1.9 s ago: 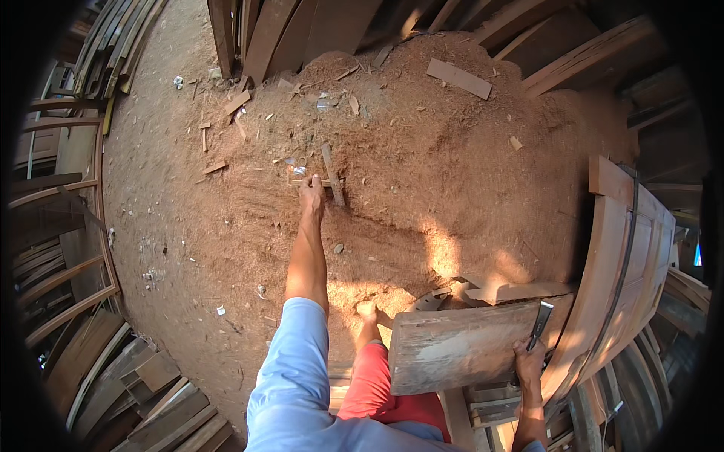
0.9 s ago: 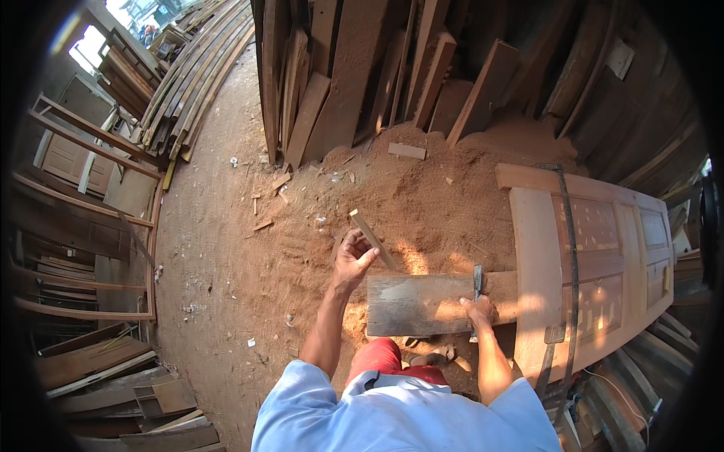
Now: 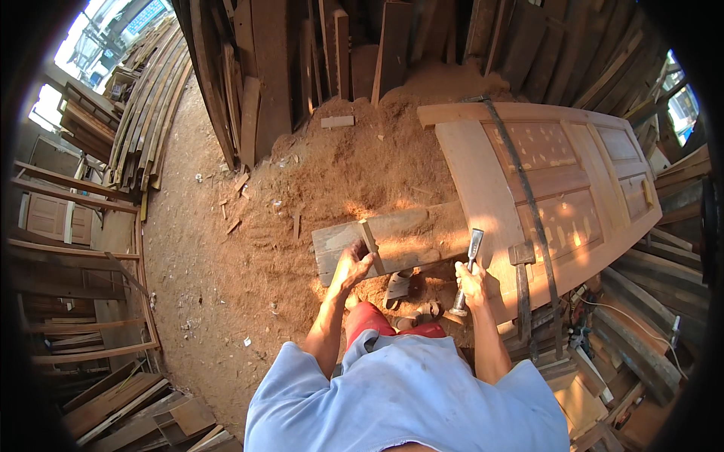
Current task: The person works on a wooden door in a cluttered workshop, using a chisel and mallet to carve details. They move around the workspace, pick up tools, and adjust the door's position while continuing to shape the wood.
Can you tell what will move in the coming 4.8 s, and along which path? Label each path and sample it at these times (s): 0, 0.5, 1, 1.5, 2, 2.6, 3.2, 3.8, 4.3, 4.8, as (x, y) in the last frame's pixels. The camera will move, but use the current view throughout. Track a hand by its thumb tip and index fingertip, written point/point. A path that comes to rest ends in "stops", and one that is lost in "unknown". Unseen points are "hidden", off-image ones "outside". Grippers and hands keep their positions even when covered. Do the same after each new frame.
short wooden stick: (372, 246) (368, 248) (345, 226) (300, 218) (300, 218) (300, 218) (300, 218) hidden hidden hidden
steel chisel with dark handle: (467, 271) (451, 263) (441, 250) (446, 244) (395, 252) (340, 294) (398, 343) (463, 378) (461, 417) (475, 407)
left hand: (374, 254)/(372, 244) (369, 254)/(357, 240) (330, 232)/(315, 228) (367, 266)/(336, 247) (373, 266)/(348, 244) (336, 285)/(337, 269) (396, 327)/(399, 321) (468, 367)/(464, 367) (522, 304)/(510, 309) (548, 300)/(556, 292)
right hand: (458, 264)/(462, 270) (443, 259)/(442, 261) (436, 247)/(441, 249) (439, 242)/(441, 243) (384, 253)/(391, 254) (343, 271)/(345, 287) (401, 328)/(394, 334) (476, 373)/(468, 371) (477, 411)/(470, 410) (484, 399)/(484, 400)

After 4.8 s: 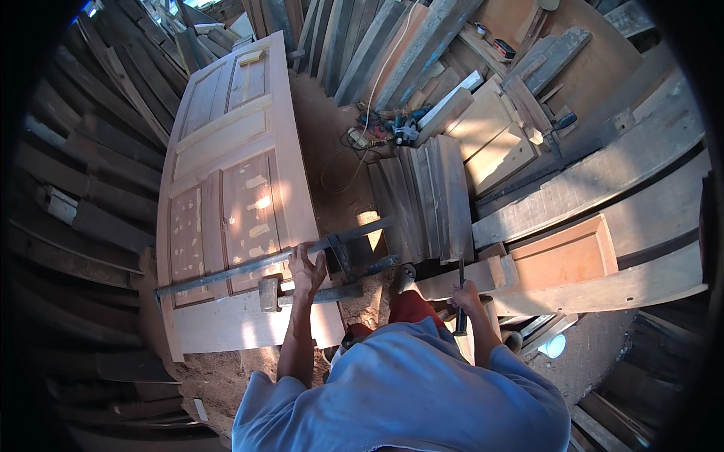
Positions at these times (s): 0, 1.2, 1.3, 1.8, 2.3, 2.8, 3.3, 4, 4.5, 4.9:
steel chisel with dark handle: (462, 298) (488, 238) (491, 237) (482, 205) (458, 141) (450, 143) (468, 157) (431, 130) (374, 83) (333, 80)
left hand: (321, 254)/(311, 244) (330, 240)/(327, 243) (336, 245)/(332, 247) (356, 262)/(352, 263) (333, 260)/(330, 263) (330, 237)/(327, 242) (327, 244)/(324, 249) (335, 201)/(332, 207) (343, 79)/(345, 88) (334, 73)/(337, 76)
right hand: (452, 289)/(454, 287) (479, 227)/(479, 231) (484, 227)/(483, 232) (476, 200)/(476, 204) (449, 134)/(451, 140) (440, 136)/(442, 142) (459, 150)/(459, 153) (423, 125)/(424, 129) (370, 82)/(372, 82) (353, 66)/(355, 65)

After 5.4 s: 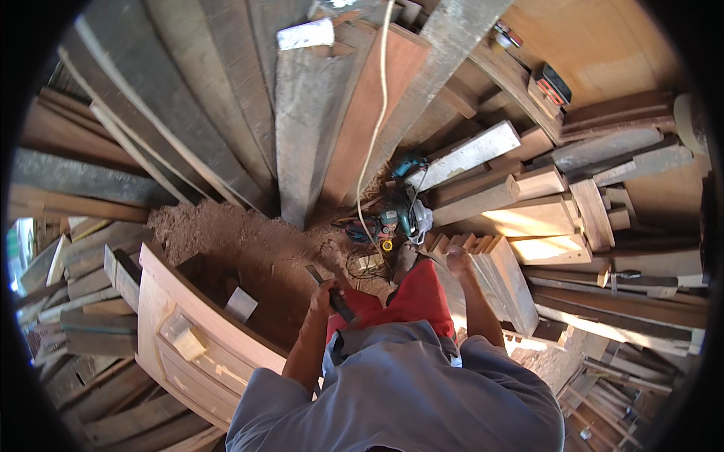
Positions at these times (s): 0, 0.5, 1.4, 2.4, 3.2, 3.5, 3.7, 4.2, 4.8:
teal electric drill: (408, 165) (408, 165) (406, 163) (389, 188) (377, 192) stops
left hand: (332, 280)/(336, 282) (336, 298)/(339, 296) (336, 290)/(338, 287) (336, 284)/(339, 282) stops
right hand: (451, 254)/(448, 252) (431, 245)/(431, 245) (418, 168)/(427, 159) (393, 201)/(398, 203) (405, 193)/(415, 187) (405, 221)/(417, 210) (405, 224)/(413, 218) (399, 235)/(408, 232) (414, 209)/(415, 210)

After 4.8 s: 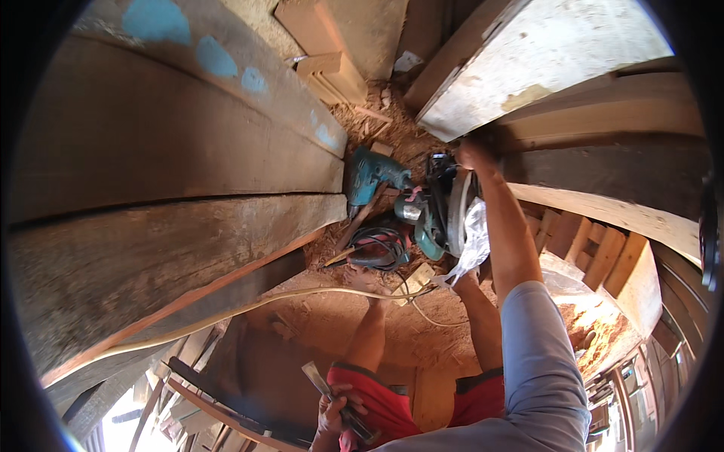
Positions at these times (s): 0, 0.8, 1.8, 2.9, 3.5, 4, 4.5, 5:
steel chisel with dark handle: (339, 405) (341, 406) outside outside (275, 450) (275, 451) (269, 451) (277, 449)
small wooden peg: (476, 161) (479, 196) (379, 287) hidden hidden hidden hidden hidden
left hand: (341, 400)/(347, 388) (346, 393)/(352, 382) (297, 415)/(308, 404) (255, 449)/outside (286, 424)/(294, 427) (287, 425)/(295, 428) (278, 427)/(287, 427) (286, 434)/(298, 435)
right hand: (459, 156)/(462, 155) (492, 194)/(477, 186) (380, 331)/(393, 318) outside (307, 436)/(309, 422) (278, 434)/(278, 420) (195, 408)/(189, 400) (184, 378)/(183, 369)

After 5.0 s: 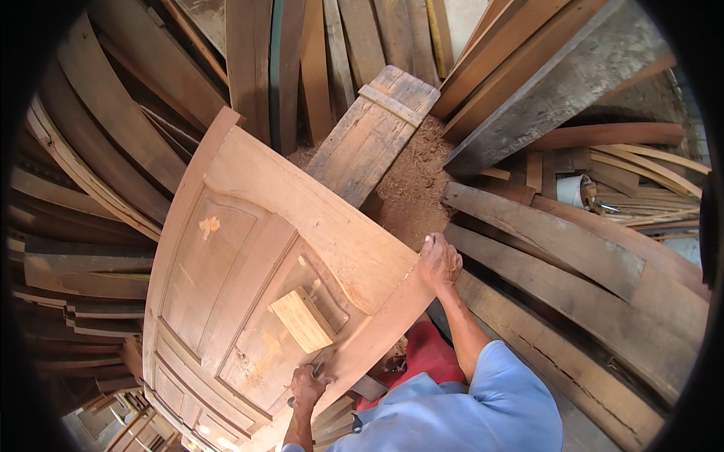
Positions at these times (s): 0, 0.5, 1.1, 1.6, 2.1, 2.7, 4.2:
steel chisel with dark handle: (310, 376) (313, 381) (320, 382) (325, 378) (277, 356) (275, 333) (275, 333)
left hand: (335, 381)/(315, 375) (336, 380)/(318, 378) (340, 378)/(322, 376) (344, 375)/(325, 370) (277, 348)/(268, 353) (341, 216)/(306, 212) (338, 220)/(301, 221)
right hand: (429, 241)/(434, 239) (432, 242)/(433, 246) (434, 239)/(438, 244) (436, 237)/(441, 242) (433, 250)/(430, 258) (425, 271)/(423, 271) (449, 231)/(449, 229)

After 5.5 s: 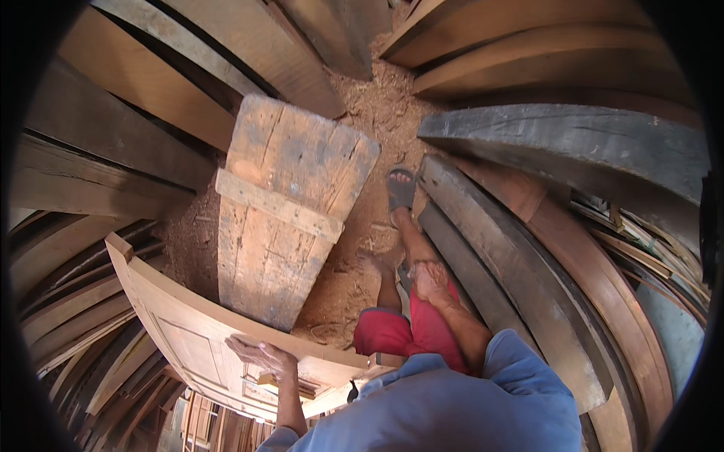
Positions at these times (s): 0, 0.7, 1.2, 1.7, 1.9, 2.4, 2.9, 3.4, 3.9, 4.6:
small wooden peg: hidden hidden hidden (330, 344) (317, 379) (323, 404) (306, 409) (310, 407) (317, 410) (331, 425)
left hand: (262, 341)/(231, 338) (264, 340)/(234, 335) (270, 325)/(237, 325) (302, 369)/(280, 356) (310, 389)/(306, 384) (317, 401)/(315, 401) (304, 411)/(303, 408) (312, 412)/(312, 407) (313, 408)/(321, 401) (326, 419)/(327, 418)
right hand: (416, 277)/(415, 274) (411, 278)/(414, 273) (407, 287)/(413, 285) (334, 347)/(333, 340) (322, 371)/(323, 370) (324, 407)/(319, 401) (288, 406)/(302, 407) (291, 402)/(308, 406) (313, 420)/(316, 412) (336, 435)/(327, 426)

